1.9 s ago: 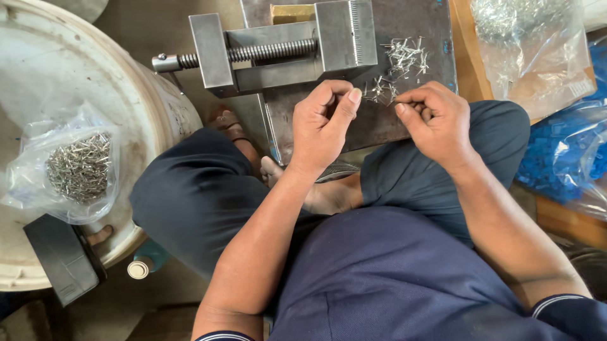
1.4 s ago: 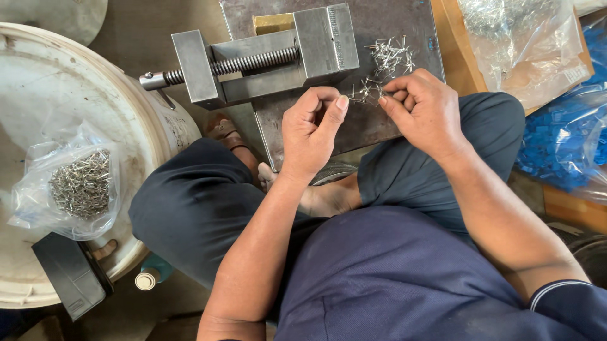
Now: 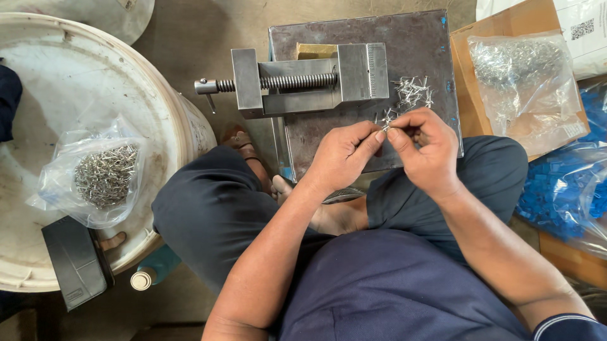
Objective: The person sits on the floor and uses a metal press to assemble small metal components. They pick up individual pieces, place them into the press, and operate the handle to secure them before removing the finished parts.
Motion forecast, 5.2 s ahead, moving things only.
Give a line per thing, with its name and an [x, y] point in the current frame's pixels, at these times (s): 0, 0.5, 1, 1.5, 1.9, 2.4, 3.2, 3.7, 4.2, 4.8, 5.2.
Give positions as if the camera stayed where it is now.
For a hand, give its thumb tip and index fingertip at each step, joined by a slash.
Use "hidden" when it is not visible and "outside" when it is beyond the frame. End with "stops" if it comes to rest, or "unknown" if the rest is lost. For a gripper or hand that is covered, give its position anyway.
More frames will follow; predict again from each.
steel screw vise: [305, 81] [305, 81] [305, 81] [305, 81] [305, 81] [305, 81] [310, 82] [323, 82] [314, 83] [314, 86] [312, 77]
small metal pin: [386, 128] [385, 119] [374, 103] [376, 100] hidden hidden hidden hidden hidden hidden hidden
left hand: [385, 133]/[383, 139] [382, 127]/[385, 129] [386, 134]/[385, 113] [387, 139]/[385, 108] [391, 140]/[387, 107] [213, 105]/[208, 102] [190, 76]/[208, 74] [196, 81]/[195, 73] [203, 83]/[201, 79] [230, 95]/[213, 70] [228, 56]/[235, 73]
right hand: [390, 130]/[396, 126] [394, 118]/[400, 114] [381, 103]/[385, 100] [381, 100]/[383, 97] [383, 99]/[389, 93] [430, 104]/[439, 91] [425, 124]/[430, 113] [412, 121]/[431, 92] [354, 118]/[375, 30] [348, 126]/[362, 42] [338, 111]/[348, 36]

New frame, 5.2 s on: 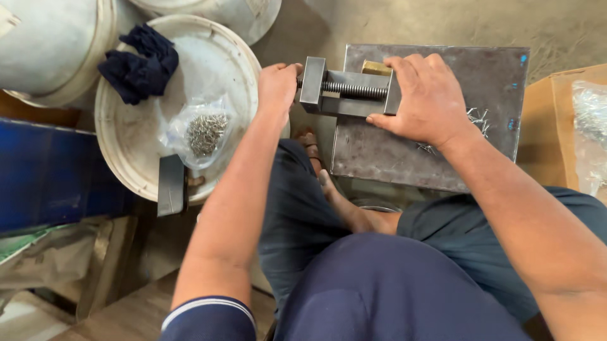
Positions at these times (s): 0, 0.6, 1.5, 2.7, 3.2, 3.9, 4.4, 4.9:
brass block: [377, 68] [377, 68] [483, 33] [442, 56] [438, 72] [437, 81] [433, 76] [438, 44]
left hand: [299, 68]/[302, 81] [291, 75]/[290, 87] [357, 146]/[340, 97] [390, 123]/[396, 74] [391, 122]/[400, 73] [394, 123]/[400, 71] stops
right hand: [370, 123]/[388, 62] [360, 127]/[370, 75] [490, 14]/[502, 0] [424, 33]/[433, 77] [421, 51]/[427, 87] [426, 68]/[432, 103] [419, 61]/[425, 97] [434, 17]/[429, 61]

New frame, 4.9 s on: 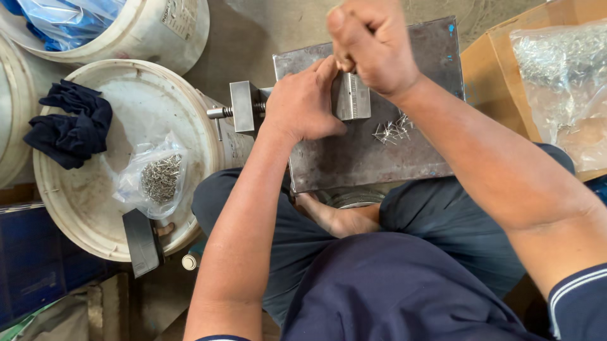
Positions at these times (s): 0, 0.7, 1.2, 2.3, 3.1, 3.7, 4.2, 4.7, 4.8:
steel screw vise: [298, 104] [294, 103] [284, 114] [304, 104] [299, 99] [301, 93] [303, 91] stops
brass block: [348, 49] [354, 44] [345, 66] [319, 62] stops
left hand: [344, 125]/[339, 66] [342, 129]/[330, 74] [240, 118]/[212, 110] [222, 48]/[229, 66] [205, 104]/[228, 103] [203, 98]/[231, 101] [211, 95]/[222, 95] [214, 90]/[230, 104] [213, 88]/[230, 104]
right hand: [340, 17]/[354, 59] outside/[354, 27] [337, 38]/[349, 38] [353, 129]/[367, 54] [371, 137]/[407, 71] [386, 116]/[413, 69] [388, 117]/[410, 75] stops

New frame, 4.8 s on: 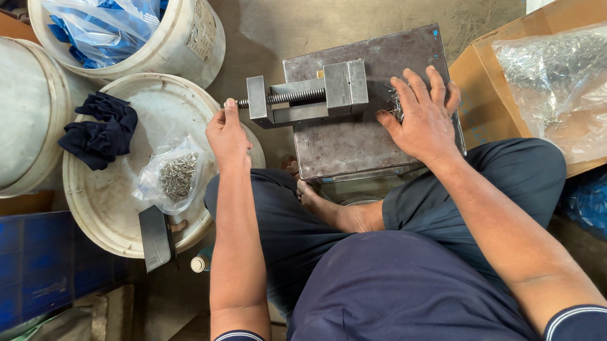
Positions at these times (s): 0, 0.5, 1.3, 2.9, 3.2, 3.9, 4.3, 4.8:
bunch of small metal pins: [352, 81] [352, 81] [332, 108] [160, 190] hidden hidden hidden hidden
left hand: [229, 98]/[242, 112] [242, 136]/[254, 142] [310, 102]/[360, 108] [143, 174]/[158, 171] [123, 149]/[151, 154] [227, 132]/[227, 124] [218, 90]/[234, 92] [238, 120]/[229, 110]
right hand: [380, 116]/[395, 80] [372, 120]/[395, 75] [341, 132]/[338, 74] [429, 103]/[420, 104] unknown

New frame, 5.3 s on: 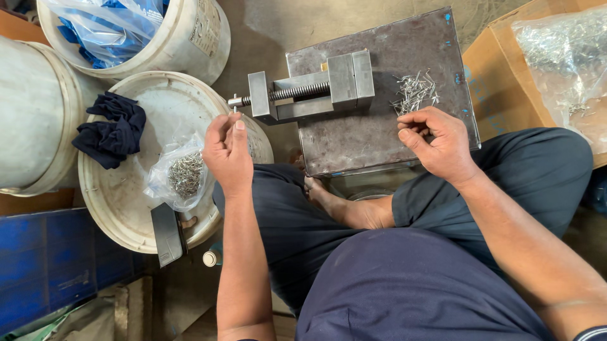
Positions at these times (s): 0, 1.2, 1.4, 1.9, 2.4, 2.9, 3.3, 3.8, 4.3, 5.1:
steel screw vise: [309, 90] [294, 94] stops
small metal pin: hidden hidden hidden hidden [379, 110] [377, 119] [368, 113] [338, 70] hidden hidden
left hand: [239, 125]/[230, 117] [354, 127]/[349, 111] [360, 130]/[354, 111] [371, 127]/[370, 122] [373, 128]/[369, 128] [371, 122]/[367, 130] [362, 114]/[366, 128] [362, 113]/[368, 126] [357, 112]/[363, 126] [355, 118]/[363, 131]
right hand: [401, 132]/[401, 120] [383, 121]/[382, 114] [386, 114]/[388, 104] [385, 109]/[391, 99] [384, 106]/[395, 99] [386, 112]/[387, 103] [371, 111]/[372, 107] [342, 68]/[343, 63] [368, 97]/[366, 88] [365, 125]/[367, 118]

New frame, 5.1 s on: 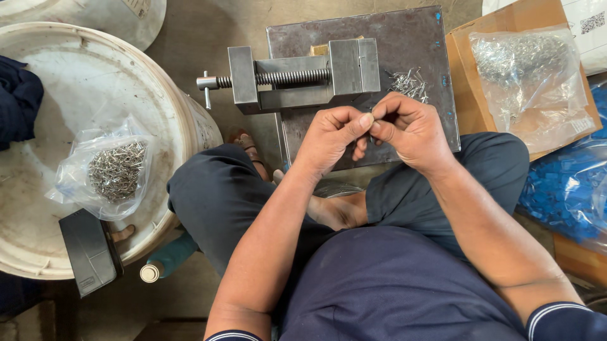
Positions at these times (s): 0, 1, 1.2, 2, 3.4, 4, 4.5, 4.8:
small metal pin: [371, 116] [359, 54] stops
left hand: [365, 117]/[369, 131] [186, 79]/[203, 84] [179, 81]/[200, 87] [192, 86]/[160, 65] [196, 67]/[194, 62] [372, 143]/[366, 129] [399, 127]/[392, 107] [391, 124]/[392, 107]
right hand: [374, 126]/[375, 117] [370, 52]/[361, 42] [388, 60]/[379, 34] [367, 94]/[380, 43] [400, 114]/[405, 95] [398, 116]/[399, 107] [401, 117]/[402, 113] [393, 122]/[392, 118]

